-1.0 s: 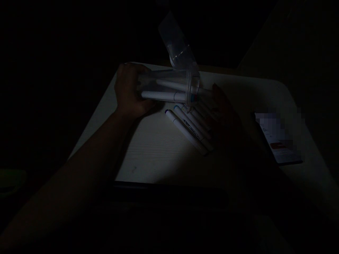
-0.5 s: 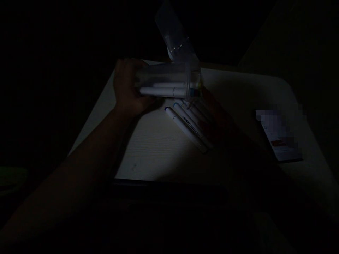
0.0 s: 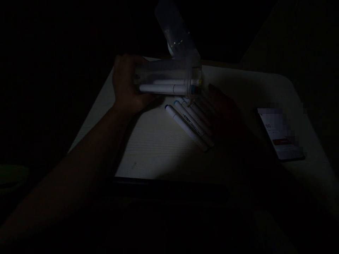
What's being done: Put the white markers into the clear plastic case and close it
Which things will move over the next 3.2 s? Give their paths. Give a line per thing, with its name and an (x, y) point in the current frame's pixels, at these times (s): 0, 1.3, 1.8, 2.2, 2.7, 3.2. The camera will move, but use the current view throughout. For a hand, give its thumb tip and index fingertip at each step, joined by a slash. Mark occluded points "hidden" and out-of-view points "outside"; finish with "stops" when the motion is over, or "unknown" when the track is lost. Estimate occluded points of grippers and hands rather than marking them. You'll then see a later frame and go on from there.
white marker with orange ends: hidden (217, 92) (216, 89) (216, 87) (215, 83) hidden

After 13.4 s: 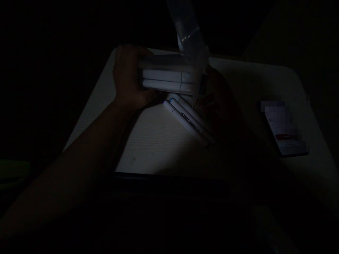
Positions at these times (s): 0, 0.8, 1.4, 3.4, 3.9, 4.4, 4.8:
white marker with purple ends: hidden (197, 104) (213, 97) (227, 74) (204, 74) (186, 72) (184, 68)
left hand: (165, 96)/(153, 61) (165, 94)/(145, 56) (164, 92)/(144, 56) (167, 95)/(149, 60) (170, 96)/(152, 59) (170, 96)/(152, 61) (168, 95)/(147, 57)
right hand: (204, 103)/(201, 71) (201, 118)/(202, 108) (220, 100)/(219, 94) (245, 79)/(257, 66) (231, 86)/(233, 66) (202, 102)/(218, 71) (208, 106)/(204, 100)

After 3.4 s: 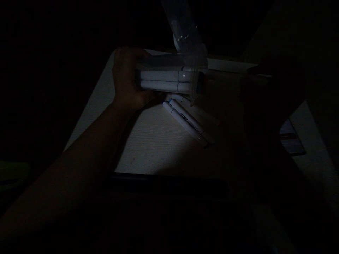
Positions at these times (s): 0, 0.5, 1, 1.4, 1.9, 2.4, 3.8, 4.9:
white marker with purple ends: (225, 74) (203, 74) (184, 72) (183, 68) hidden hidden hidden hidden
white marker with pink ends: (197, 110) (197, 110) (197, 110) (197, 110) (192, 110) (203, 102) hidden hidden
white marker with light blue ends: (191, 121) (191, 121) (191, 121) (191, 121) (191, 119) (200, 106) (174, 143) (174, 143)
right hand: (243, 79)/(254, 66) (229, 86)/(231, 66) (201, 102)/(216, 71) (207, 106)/(203, 100) (197, 124)/(195, 114) (210, 110)/(210, 109) unknown

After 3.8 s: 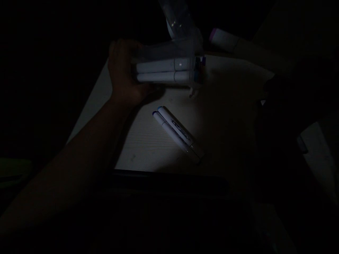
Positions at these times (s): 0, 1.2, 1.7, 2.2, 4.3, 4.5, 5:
clear plastic case with hinged lid: (165, 63) (167, 69) (167, 72) (167, 71) (165, 66) (166, 66) (165, 70)
white marker with pink ends: hidden hidden (214, 64) (176, 63) (176, 60) (177, 60) (175, 63)
white marker with light blue ends: (180, 131) (180, 131) (180, 131) (180, 131) (244, 76) (250, 70) (258, 53)
left hand: (162, 94)/(141, 51) (163, 96)/(143, 57) (164, 97)/(146, 58) (165, 97)/(146, 58) (162, 93)/(141, 56) (163, 94)/(142, 56) (164, 97)/(144, 57)

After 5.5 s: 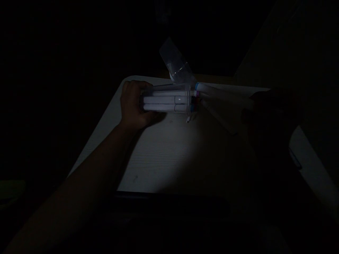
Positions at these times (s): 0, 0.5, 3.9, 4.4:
white marker with light blue ends: (233, 88) (225, 92) hidden hidden
white marker with dark blue ends: (218, 117) (218, 117) hidden (171, 91)

